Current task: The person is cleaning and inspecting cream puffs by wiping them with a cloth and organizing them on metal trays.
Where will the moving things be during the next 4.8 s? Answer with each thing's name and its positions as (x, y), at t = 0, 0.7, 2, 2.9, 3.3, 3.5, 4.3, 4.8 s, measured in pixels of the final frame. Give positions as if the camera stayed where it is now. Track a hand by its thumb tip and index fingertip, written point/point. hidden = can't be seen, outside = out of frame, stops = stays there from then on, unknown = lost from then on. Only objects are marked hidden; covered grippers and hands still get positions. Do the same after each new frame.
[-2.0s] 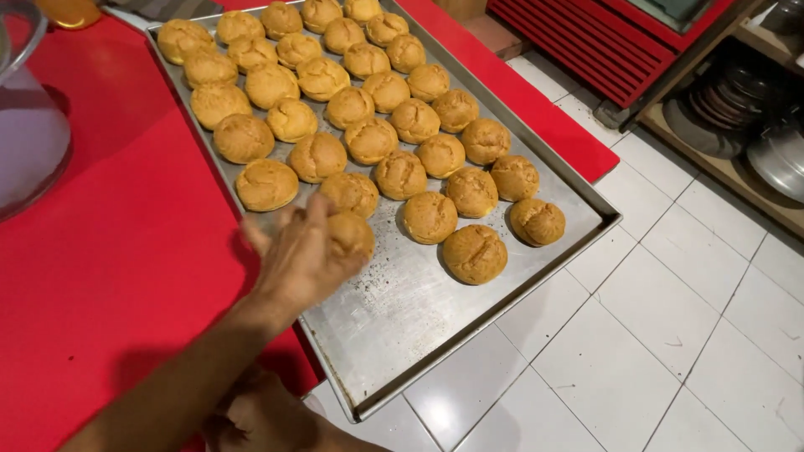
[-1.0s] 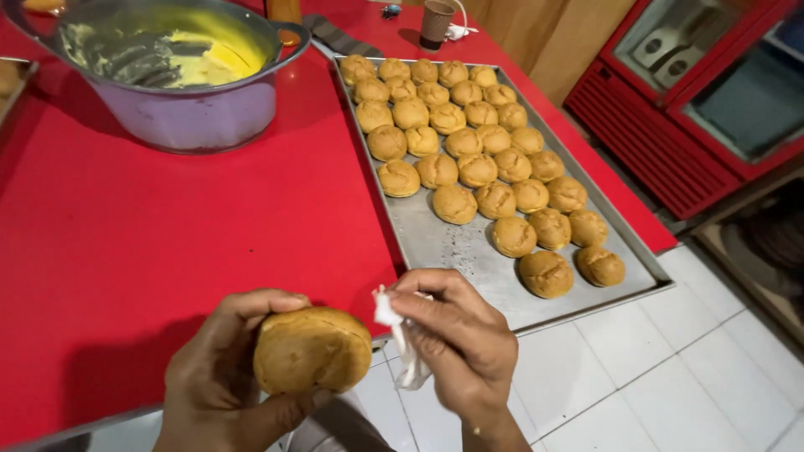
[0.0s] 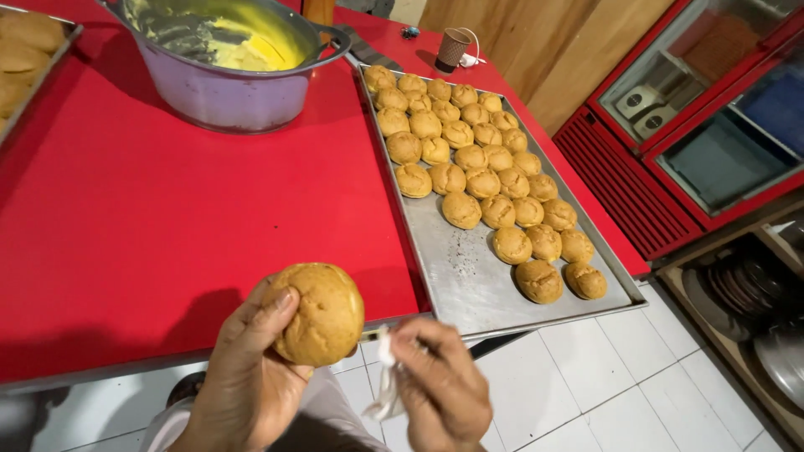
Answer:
golden cream puff: (315, 314) (341, 307) outside hidden hidden hidden hidden hidden
golden cream puff: (461, 210) (461, 210) (461, 210) (461, 210) (461, 210) (461, 210) (472, 222) (483, 279)
small white cloth: (384, 374) (375, 375) (368, 312) (350, 325) (331, 364) (362, 366) (491, 372) (536, 354)
left hand: (292, 296)/(303, 284) (359, 352)/(313, 254) outside outside unknown
right hand: (399, 365)/(394, 345) (389, 350)/(389, 323) (363, 295)/(355, 277) (349, 307)/(343, 296) (348, 355)/(336, 348) (433, 380)/(410, 362) (497, 373)/(489, 359) (542, 342)/(538, 322)

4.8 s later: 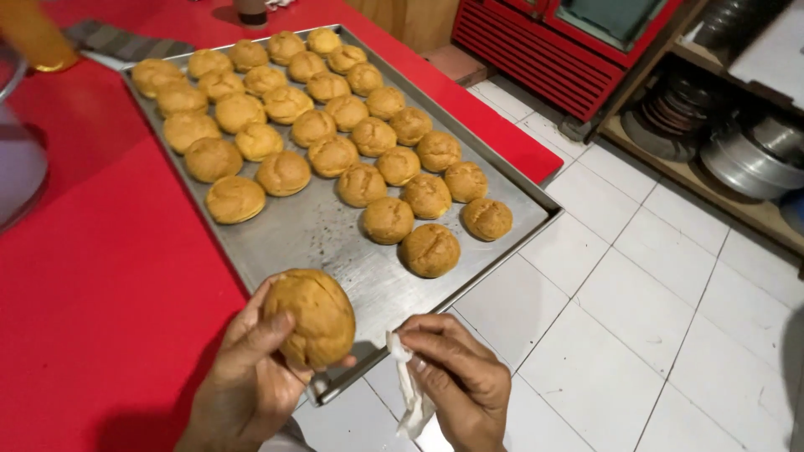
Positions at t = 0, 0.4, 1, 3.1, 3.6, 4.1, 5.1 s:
golden cream puff: (309, 318) (252, 421) outside outside hidden hidden hidden
golden cream puff: (430, 250) (430, 250) (430, 250) (430, 250) (430, 250) (430, 250) (454, 271)
small white cloth: (408, 383) (331, 418) (267, 442) (246, 376) (260, 388) outside (484, 436)
left hand: (293, 318)/(302, 277) (308, 449)/(279, 368) outside/(255, 408) unknown
right hand: (414, 361)/(401, 338) (351, 402)/(320, 378) (300, 433)/(250, 418) (241, 364)/(227, 350) (255, 368)/(249, 352) outside (480, 413)/(474, 398)

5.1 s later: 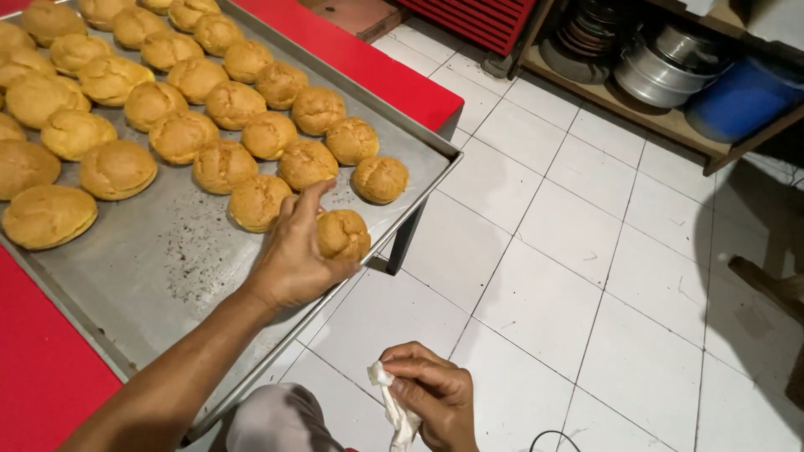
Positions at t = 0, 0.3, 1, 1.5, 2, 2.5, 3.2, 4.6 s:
golden cream puff: (340, 236) (321, 253) outside outside hidden hidden hidden hidden
small white cloth: (396, 406) (393, 414) (273, 437) (270, 437) outside outside outside outside
left hand: (354, 266)/(332, 183) (352, 261)/(326, 224) (212, 409)/(171, 341) (197, 420)/(215, 365) (48, 436)/(83, 398) outside outside outside
right hand: (390, 383)/(381, 368) (390, 385)/(379, 371) (294, 409)/(262, 391) (272, 393)/(244, 371) outside outside outside outside

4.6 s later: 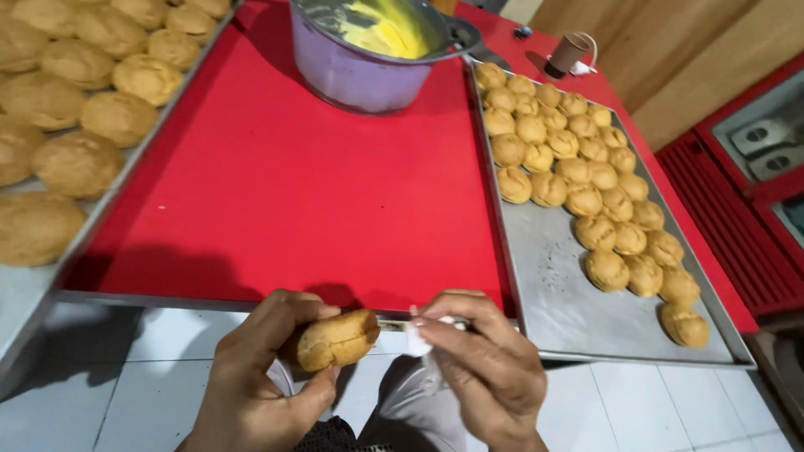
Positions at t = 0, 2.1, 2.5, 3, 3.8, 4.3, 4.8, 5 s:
flat golden cream puff: (514, 185) (514, 185) (514, 185) (503, 195) (538, 247) (490, 286) (466, 304) (438, 305)
small white cloth: (423, 345) (389, 336) (521, 397) (557, 396) (586, 389) (521, 344) (487, 369) (483, 374)
left hand: (333, 362)/(333, 320) (290, 130)/(292, 107) (507, 200)/(500, 174) (507, 193)/(481, 189) (534, 242)/(526, 223) (473, 270)/(467, 266) (469, 334)/(449, 266) (460, 335)/(421, 280)
right hand: (433, 350)/(418, 325) (391, 308)/(388, 294) (519, 384)/(514, 371) (563, 397)/(554, 382) (587, 374)/(594, 355) (530, 342)/(532, 323) (503, 350)/(503, 328) (498, 357)/(496, 335)

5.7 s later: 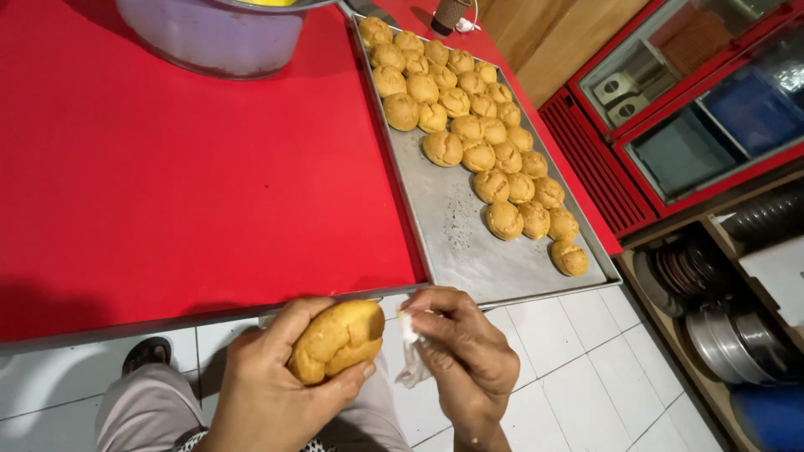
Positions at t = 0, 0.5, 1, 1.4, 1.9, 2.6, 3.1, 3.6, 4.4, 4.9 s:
flat golden cream puff: (337, 340) (324, 358) (157, 302) outside outside hidden hidden hidden hidden hidden
golden cream puff: (504, 220) (504, 220) (504, 220) (504, 220) (504, 220) (504, 220) (491, 221) (505, 245) (502, 293) (480, 292)
small white cloth: (411, 349) (369, 321) (395, 309) (365, 271) (352, 273) (479, 355) (507, 374) (509, 372) (562, 340) (518, 323)
left hand: (370, 366)/(341, 309) (345, 379)/(332, 327) (184, 319)/(121, 291) outside outside (426, 207)/(416, 193) (498, 216)/(465, 209) (505, 250)/(493, 221) (488, 281)/(483, 273) (465, 268)/(464, 265)
right hand: (419, 343)/(410, 322) (397, 325)/(367, 311) (401, 299)/(383, 282) (363, 251)/(361, 234) (351, 256)/(351, 239) (477, 339)/(474, 322) (508, 359)/(505, 345) (510, 357)/(509, 342) (567, 332)/(571, 309) (521, 332)/(536, 307)

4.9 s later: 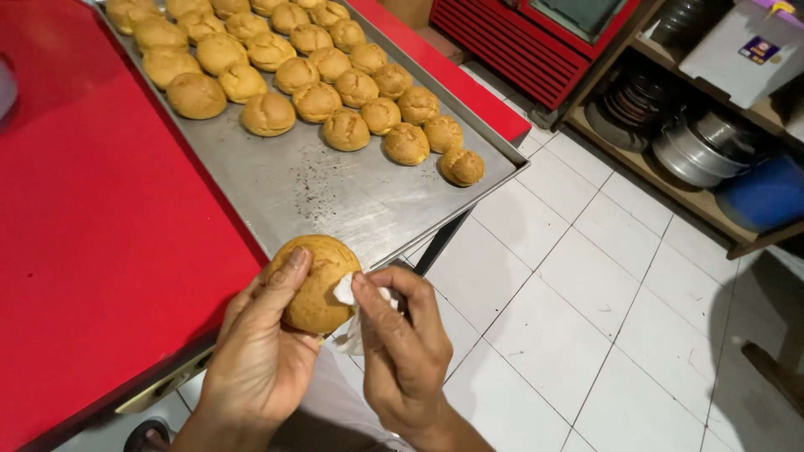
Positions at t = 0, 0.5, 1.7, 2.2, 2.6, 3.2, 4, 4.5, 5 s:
golden cream puff: (314, 284) (307, 297) (276, 304) (259, 300) (243, 315) (230, 337) (222, 379) (227, 376) (211, 385)
small white cloth: (352, 308) (361, 369) (319, 355) (294, 351) (315, 335) (305, 351) (326, 362) (281, 366) (288, 400)
left hand: (304, 257)/(308, 251) (293, 298)/(299, 270) (257, 290)/(265, 278) (226, 290)/(259, 273) (224, 304)/(242, 283) (223, 351)/(240, 301) (249, 400)/(245, 338) (244, 414)/(252, 313) (219, 410)/(235, 318)
right hand: (369, 312)/(359, 282) (368, 356)/(362, 332) (335, 352)/(319, 332) (313, 361)/(292, 338) (328, 320)/(309, 300) (321, 337)/(303, 313) (337, 352)/(304, 336) (307, 354)/(270, 327) (281, 390)/(277, 361)

